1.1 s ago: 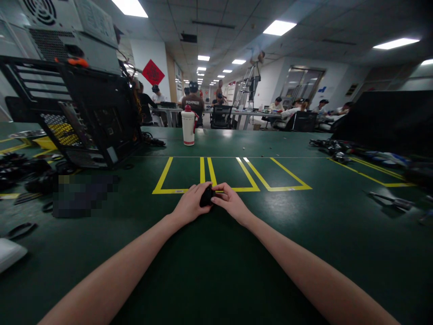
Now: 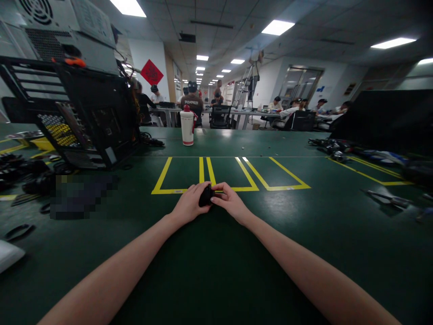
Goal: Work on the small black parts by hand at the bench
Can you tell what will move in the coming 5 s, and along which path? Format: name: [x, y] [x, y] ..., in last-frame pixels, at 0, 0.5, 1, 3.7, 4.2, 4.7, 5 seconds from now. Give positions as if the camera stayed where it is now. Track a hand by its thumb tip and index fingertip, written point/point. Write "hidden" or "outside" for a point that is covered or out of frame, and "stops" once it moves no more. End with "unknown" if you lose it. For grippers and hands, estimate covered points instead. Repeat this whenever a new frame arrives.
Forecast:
small black rounded plastic part: [206, 196] [206, 196] [206, 196] hidden hidden [164, 259] [206, 213]

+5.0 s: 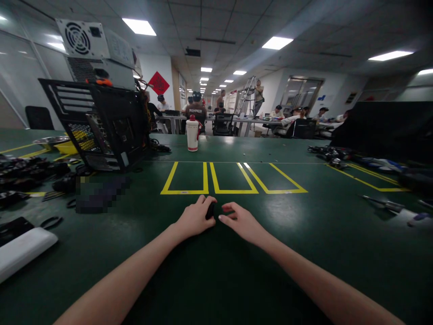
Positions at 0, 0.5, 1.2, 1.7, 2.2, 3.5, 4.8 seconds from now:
left hand: [215, 219]/[217, 203] [219, 213]/[218, 192] stops
right hand: [221, 219]/[222, 209] [218, 201]/[216, 197] [218, 204]/[215, 198] stops

